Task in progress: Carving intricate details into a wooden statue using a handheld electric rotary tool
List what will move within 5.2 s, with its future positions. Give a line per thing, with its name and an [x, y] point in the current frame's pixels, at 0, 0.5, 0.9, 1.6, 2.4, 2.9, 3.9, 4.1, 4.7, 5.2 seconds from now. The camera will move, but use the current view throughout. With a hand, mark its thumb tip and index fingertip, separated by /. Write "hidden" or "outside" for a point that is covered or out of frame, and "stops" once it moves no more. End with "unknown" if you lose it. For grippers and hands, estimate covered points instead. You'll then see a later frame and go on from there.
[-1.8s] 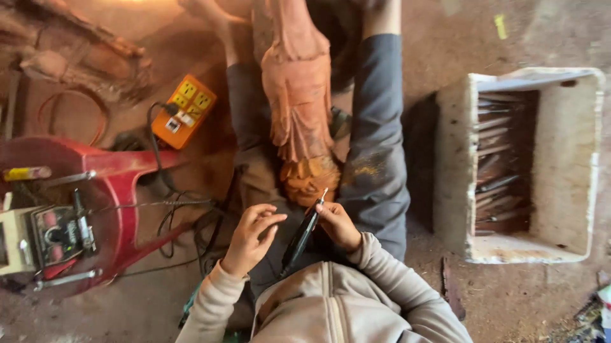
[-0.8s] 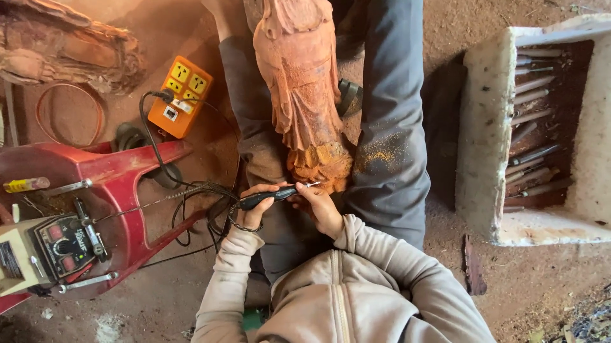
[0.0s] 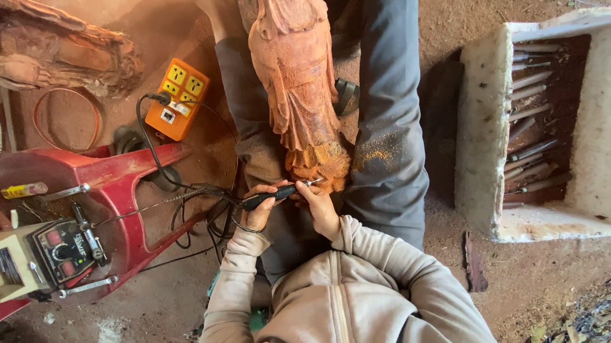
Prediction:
black handheld rotary tool: [274, 195] [276, 195] [278, 207] [361, 216] [365, 214] [367, 212] [340, 224] stops
left hand: [276, 197]/[276, 190] [278, 199]/[278, 192] [285, 212]/[287, 204] [398, 222]/[392, 229] [399, 215]/[392, 225] [398, 213]/[393, 218] [369, 246]/[364, 239] stops
right hand: [298, 181]/[293, 191] [298, 181]/[296, 193] [299, 187]/[299, 200] [322, 198]/[344, 212] [326, 193]/[349, 207] [330, 192]/[354, 204] [304, 191]/[322, 209] [303, 191]/[323, 209] [311, 190]/[323, 211] [311, 190]/[318, 210]

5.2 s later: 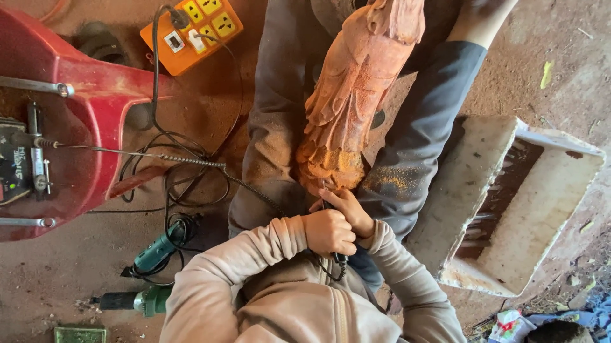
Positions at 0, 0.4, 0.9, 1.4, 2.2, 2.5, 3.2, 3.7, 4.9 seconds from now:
black handheld rotary tool: [334, 227] [333, 226] [334, 228] [330, 225] [341, 240] [304, 227] [280, 191] [276, 189] [274, 185]
left hand: [346, 255]/[344, 247] [344, 253]/[344, 246] [349, 256]/[345, 249] [348, 251]/[339, 246] [357, 267]/[351, 259] [310, 247]/[318, 232] [278, 196]/[282, 193] [273, 190]/[277, 188] [272, 183]/[275, 182]
right hand: [316, 189]/[313, 210] [314, 186]/[315, 210] [318, 189]/[310, 210] [315, 187]/[312, 207] [328, 201]/[323, 220] [322, 196]/[321, 212] [304, 175]/[297, 190] [301, 175]/[293, 190] [299, 172]/[292, 189]

